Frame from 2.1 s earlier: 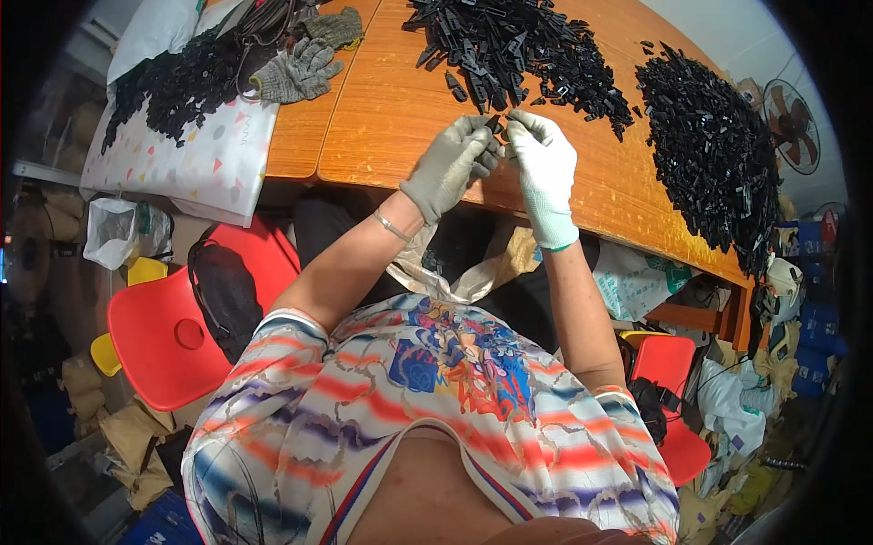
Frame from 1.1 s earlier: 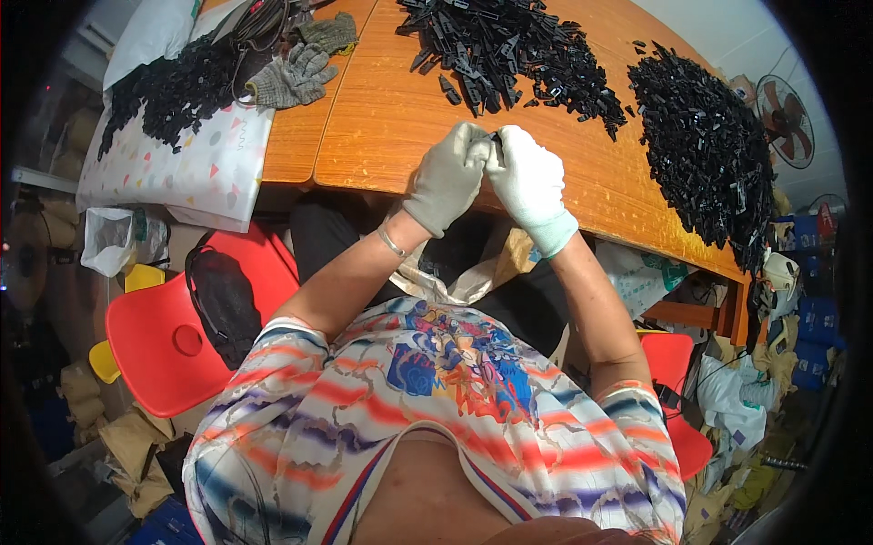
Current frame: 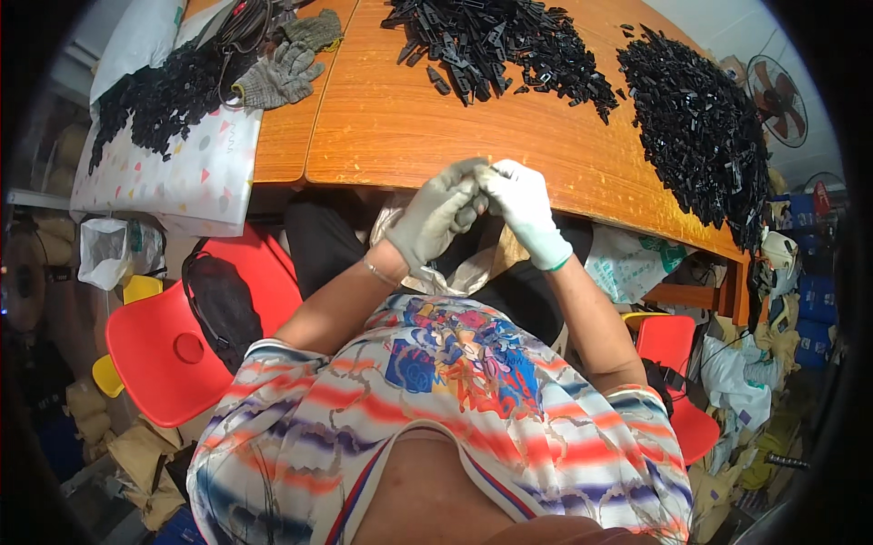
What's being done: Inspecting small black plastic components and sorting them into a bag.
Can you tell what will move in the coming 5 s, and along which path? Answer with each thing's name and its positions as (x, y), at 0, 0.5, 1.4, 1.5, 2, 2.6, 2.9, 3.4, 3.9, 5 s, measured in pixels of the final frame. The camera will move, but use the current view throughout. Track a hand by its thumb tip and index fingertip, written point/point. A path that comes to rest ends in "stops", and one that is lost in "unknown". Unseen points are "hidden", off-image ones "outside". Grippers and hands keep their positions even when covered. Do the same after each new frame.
long black plastic piece: (438, 80) (438, 80) (434, 95) (435, 99) (459, 104) (465, 107) (468, 108) (477, 115) (484, 121) hidden
small black plastic clip: hidden hidden (504, 121) (485, 123) (471, 100) (470, 99) (473, 100) (485, 104) (497, 107) hidden
left hand: (475, 179)/(489, 170) (430, 140)/(437, 126) (425, 94)/(421, 87) (426, 99)/(421, 88) (454, 107)/(463, 108) (465, 111)/(471, 109) (468, 113)/(473, 111) (465, 108)/(469, 115) (479, 119)/(487, 116) (455, 88)/(465, 77)
right hand: (481, 173)/(480, 188) (530, 93)/(525, 89) (512, 124)/(505, 128) (502, 128)/(490, 124) (480, 105)/(475, 99) (478, 108)/(479, 96) (477, 112)/(478, 101) (471, 115)/(479, 111) (513, 111)/(503, 114) (511, 87)/(511, 83)

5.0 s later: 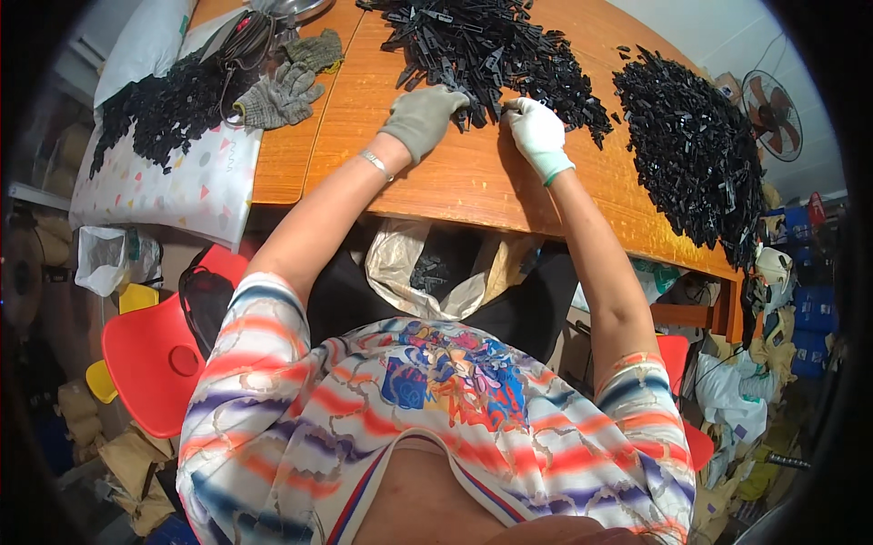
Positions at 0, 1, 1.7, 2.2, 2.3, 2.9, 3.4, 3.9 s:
long black plastic piece: (461, 117) (455, 116) (460, 140) (457, 142) (460, 143) (460, 149) (464, 152) (468, 155)
small black plastic clip: hidden (506, 156) (469, 133) (474, 121) (472, 122) (465, 135) (474, 143) (482, 150)
left hand: (449, 112)/(460, 101) (459, 124)/(442, 111) (453, 144)/(462, 131) (449, 137)/(464, 145) (451, 139)/(465, 146) (455, 145)/(464, 149) (439, 131)/(452, 145) (457, 161)/(465, 156)
right hand: (505, 110)/(505, 107) (518, 160)/(514, 158) (474, 139)/(472, 138) (482, 126)/(479, 118) (481, 129)/(477, 118) (471, 140)/(474, 130) (454, 141)/(462, 140) (495, 159)/(484, 153)

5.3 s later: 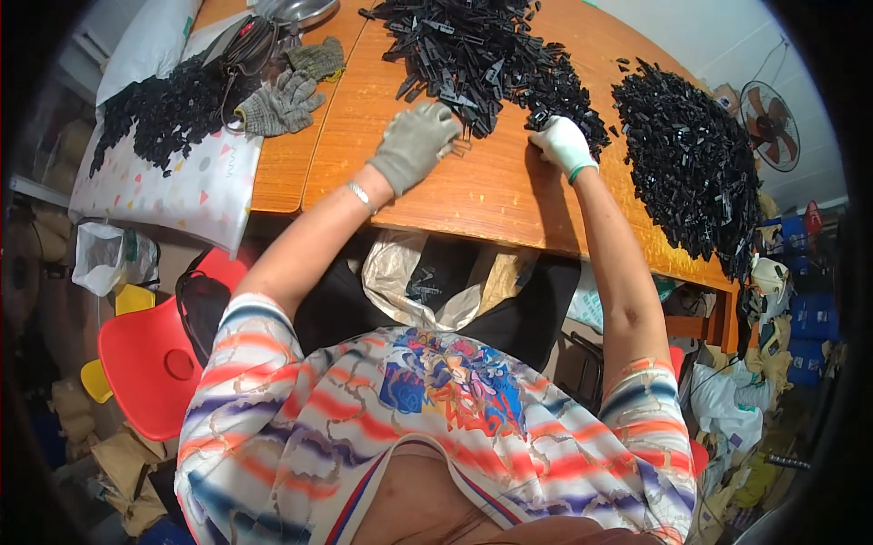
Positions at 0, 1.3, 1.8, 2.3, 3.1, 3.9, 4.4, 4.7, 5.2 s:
long black plastic piece: (460, 140) (462, 147) (464, 153) (468, 176) (474, 215) hidden hidden hidden hidden
long black plastic piece: hidden hidden hidden hidden hidden hidden (460, 101) (463, 135) (461, 147)
small black plastic clip: hidden hidden hidden hidden hidden hidden (513, 148) (480, 156) (484, 125)
left hand: (451, 138)/(454, 135) (456, 153)/(466, 157) (460, 156)/(467, 157) (452, 153)/(454, 169) (466, 209)/(481, 204) (482, 121)/(476, 115) (459, 118)/(460, 103) (455, 130)/(457, 114) (448, 135)/(473, 133)
right hand: (536, 136)/(547, 140) (483, 138)/(484, 129) (475, 146)/(478, 140) (458, 161)/(467, 158) (474, 202)/(472, 214) (529, 124)/(532, 122) (517, 145)/(511, 150) (491, 149)/(482, 150) (495, 128)/(491, 117)

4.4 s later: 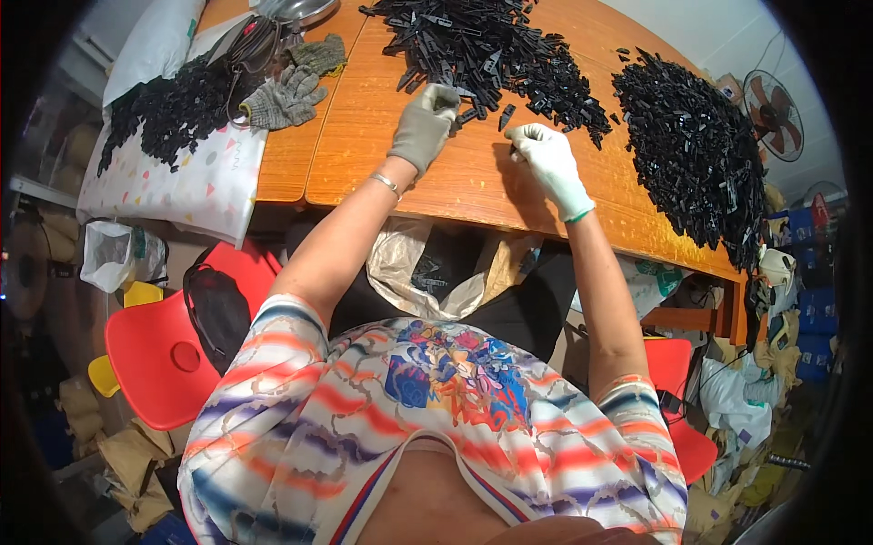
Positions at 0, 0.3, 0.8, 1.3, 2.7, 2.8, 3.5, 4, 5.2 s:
long black plastic piece: (456, 93) (459, 125) (456, 134) (463, 123) hidden hidden (475, 179) hidden hidden
long black plastic piece: (468, 116) (468, 116) (468, 116) (468, 116) (468, 116) (468, 116) (468, 116) (468, 116) (461, 142)
small black plastic clip: (509, 136) (475, 143) (477, 112) (471, 111) hidden hidden (479, 168) hidden hidden
left hand: (455, 109)/(456, 95) (450, 120)/(453, 105) (443, 123)/(468, 120) (454, 125)/(469, 124) (454, 130)/(461, 143) (455, 130)/(462, 144) (464, 167)/(474, 173) (432, 240)/(435, 224) (457, 133)/(455, 123)
right hand: (512, 132)/(507, 138) (485, 135)/(477, 137) (487, 114)/(484, 105) (482, 112)/(481, 101) (462, 142)/(467, 138) (462, 143)/(468, 139) (491, 166)/(478, 166) (509, 172)/(506, 180) (518, 125)/(525, 126)

